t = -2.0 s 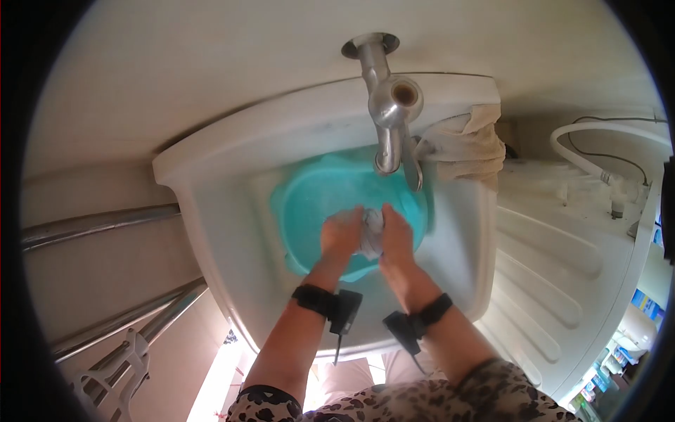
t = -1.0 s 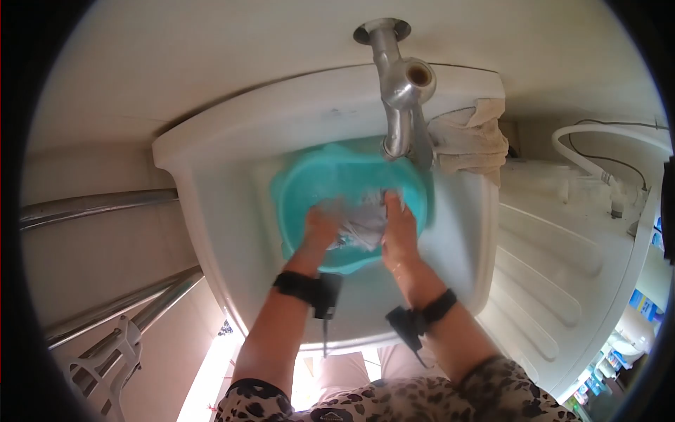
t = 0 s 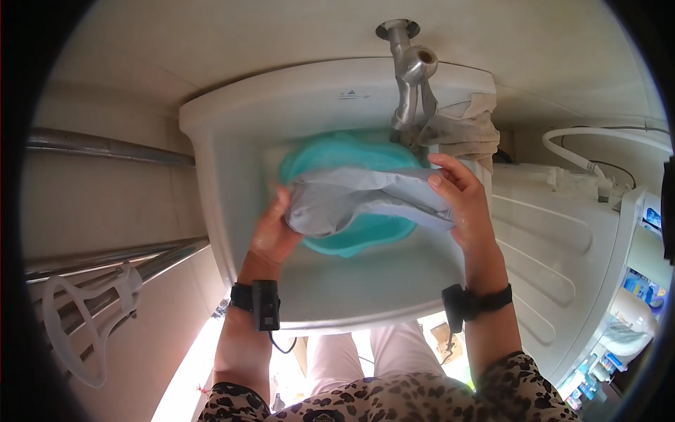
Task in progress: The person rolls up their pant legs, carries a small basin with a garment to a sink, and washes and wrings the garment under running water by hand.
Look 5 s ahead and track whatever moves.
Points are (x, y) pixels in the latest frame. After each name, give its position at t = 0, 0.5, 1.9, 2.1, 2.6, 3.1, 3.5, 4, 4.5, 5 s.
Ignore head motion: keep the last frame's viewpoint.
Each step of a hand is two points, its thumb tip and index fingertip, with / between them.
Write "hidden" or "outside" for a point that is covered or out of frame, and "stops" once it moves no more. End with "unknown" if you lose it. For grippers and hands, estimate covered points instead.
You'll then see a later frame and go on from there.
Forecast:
light gray garment: (356, 197) (343, 203) (385, 200) (347, 220) (357, 213) (383, 223) (392, 223) (343, 223) (355, 233) (360, 214)
left hand: (287, 189)/(312, 181) (291, 180)/(331, 178) (368, 237)/(370, 233) (326, 197)/(337, 203) (309, 224)/(311, 222) (357, 244)/(359, 238) (356, 207)/(360, 195) (320, 217)/(333, 211) (370, 208)/(354, 218) (373, 215)/(364, 216)
right hand: (435, 177)/(432, 160) (414, 195)/(417, 170) (433, 181)/(404, 177) (379, 214)/(368, 211) (427, 208)/(426, 198) (443, 230)/(437, 228) (457, 222)/(450, 221) (385, 197)/(381, 196) (375, 201)/(358, 203) (347, 227)/(355, 215)

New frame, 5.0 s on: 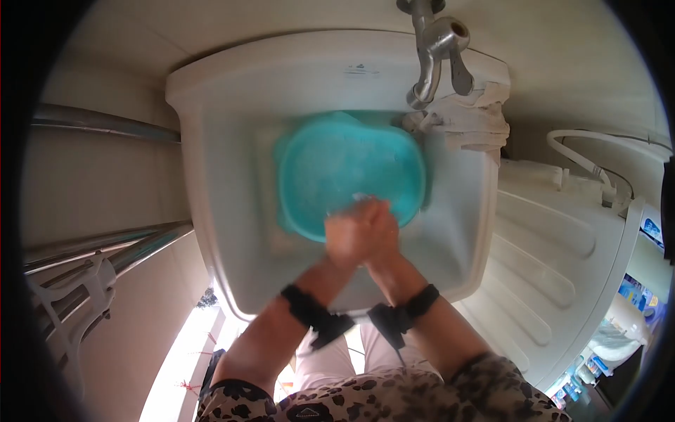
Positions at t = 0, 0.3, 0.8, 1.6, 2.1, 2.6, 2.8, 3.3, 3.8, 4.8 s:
light gray garment: (360, 200) (344, 173) (347, 188) (356, 177) (381, 181) (365, 189) (353, 168) (394, 196) (363, 173) (371, 175)
left hand: (374, 202)/(363, 203) (327, 171)/(315, 161) (331, 195)/(328, 174) (330, 183)/(324, 164) (384, 210)/(379, 202) (348, 170)/(337, 183) (344, 197)/(327, 179) (414, 220)/(405, 214) (337, 190)/(325, 175) (341, 186)/(329, 160)
right hand: (345, 214)/(352, 201) (390, 180)/(392, 175) (391, 193)/(389, 188) (393, 169)/(391, 169) (398, 171)/(379, 178) (395, 167)/(387, 168) (388, 173)/(398, 168) (401, 168)/(381, 172) (389, 175)/(400, 169) (396, 183)/(405, 174)

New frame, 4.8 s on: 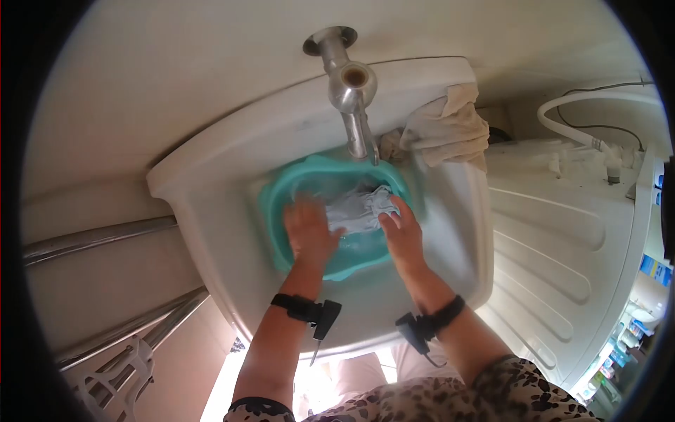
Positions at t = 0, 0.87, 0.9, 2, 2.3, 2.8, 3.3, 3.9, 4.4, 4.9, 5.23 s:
light gray garment: (360, 209) (328, 265) (328, 264) (293, 279) (277, 293) (260, 338) (276, 386) (281, 392) (288, 368) (295, 343) (311, 279)
teal plastic basin: (334, 216) (334, 216) (334, 216) (334, 216) (337, 222) (287, 279) (281, 294) (281, 300) (280, 293) (320, 255) (354, 210)
beige rag: (446, 129) (446, 129) (446, 129) (446, 129) (446, 129) (446, 129) (446, 129) (446, 129) (475, 124) stops
left hand: (335, 225)/(317, 203) (321, 251)/(322, 234) (325, 250)/(328, 234) (286, 247)/(273, 241) (265, 266)/(271, 259) (223, 344)/(255, 272) (258, 365)/(254, 348) (259, 378)/(253, 368) (270, 369)/(268, 348) (273, 336)/(271, 312) (266, 288)/(285, 283)
right hand: (383, 214)/(393, 200) (341, 268)/(321, 258) (340, 274)/(319, 262) (371, 245)/(391, 211) (403, 226)/(415, 212) (350, 283)/(351, 289) (380, 216)/(375, 207) (369, 218)/(366, 214) (547, 106)/(536, 100) (408, 257)/(403, 251) (409, 230)/(419, 217)

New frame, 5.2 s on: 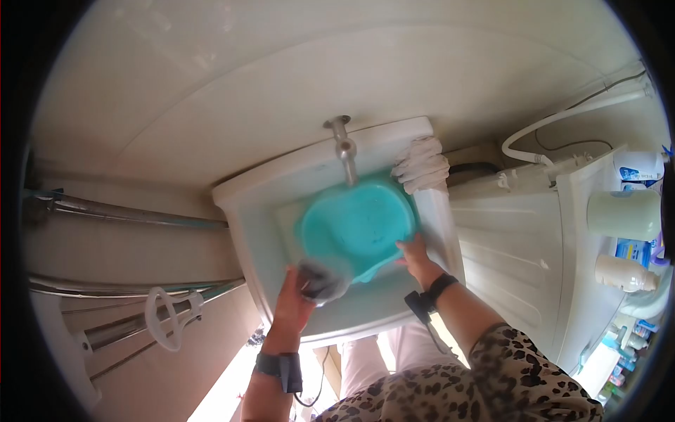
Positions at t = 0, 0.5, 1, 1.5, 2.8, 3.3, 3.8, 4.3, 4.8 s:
light gray garment: (323, 281) (355, 235) stops
metal faucet handle: (350, 169) (350, 169) (367, 152) (360, 173) stops
left hand: (292, 270)/(304, 272) (290, 338)/(297, 333) (300, 406)/(307, 401) outside/(320, 419) outside outside outside outside outside
right hand: (396, 243)/(406, 235) (355, 190)/(373, 145) (361, 162)/(359, 141) (341, 172)/(350, 168) (358, 121)/(371, 119) (359, 120)/(371, 120) (357, 123)/(372, 120) (368, 138)/(368, 120) (342, 152)/(363, 147)

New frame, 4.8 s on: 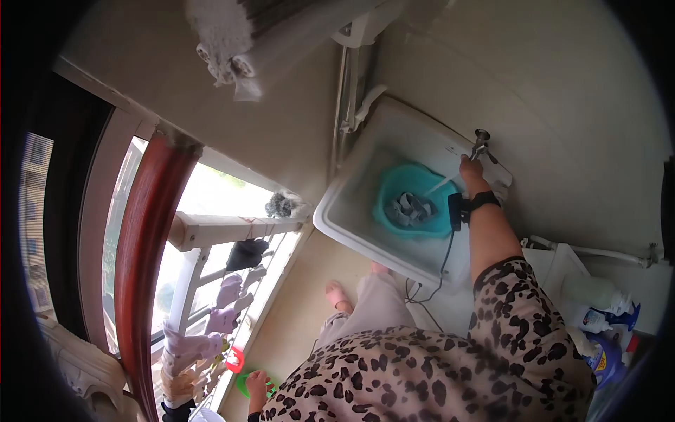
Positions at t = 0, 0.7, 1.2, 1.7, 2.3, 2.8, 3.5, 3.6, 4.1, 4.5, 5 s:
metal faucet handle: (491, 157) (491, 157) (491, 157) (491, 157) (491, 157) (491, 157) (491, 157) (491, 157) (482, 158) (471, 158) (471, 158)
left hand: (264, 372)/(264, 372) (264, 369)/(264, 368) (265, 367)/(264, 366) (265, 364)/(264, 364) (267, 358)/(266, 358) (273, 316)/(273, 317) (300, 269)/(298, 268) (305, 264)/(303, 261) (331, 241)/(329, 238) (379, 214)/(378, 210) (405, 217)/(405, 205)
right hand: (461, 153)/(469, 162) (458, 153)/(467, 164) (461, 157)/(465, 160) (462, 152)/(468, 164) (462, 153)/(469, 163) (453, 157)/(456, 164) (449, 157)/(450, 166) (450, 158)/(452, 167) (469, 174)/(480, 170) (468, 176)/(474, 164) (430, 220)/(432, 219)

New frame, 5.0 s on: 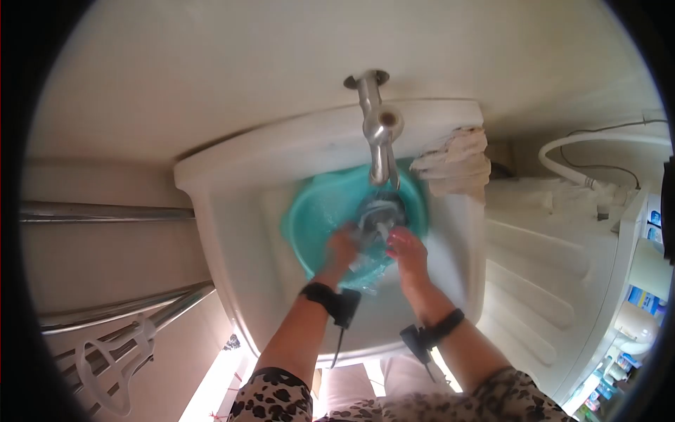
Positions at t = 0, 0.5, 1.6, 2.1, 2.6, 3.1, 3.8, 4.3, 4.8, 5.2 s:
light gray garment: (377, 224) (370, 217) (381, 230) (365, 229) (383, 233) (360, 210) (351, 214) (356, 221) (367, 240) (340, 225)
left hand: (360, 241)/(349, 224) (391, 249)/(383, 240) (397, 257)/(390, 251) (344, 236)/(327, 223) (389, 258)/(387, 253) (332, 237)/(334, 226) (319, 265)/(320, 252) (334, 244)/(328, 235) (363, 231)/(361, 212) (321, 228)/(345, 223)
right hand: (394, 239)/(396, 229) (395, 209)/(379, 211) (399, 207)/(381, 217) (390, 212)/(392, 208) (393, 211)/(378, 219) (398, 206)/(396, 201) (413, 218)/(411, 201) (380, 234)/(380, 226) (383, 231)/(381, 222) (371, 240)/(367, 219)

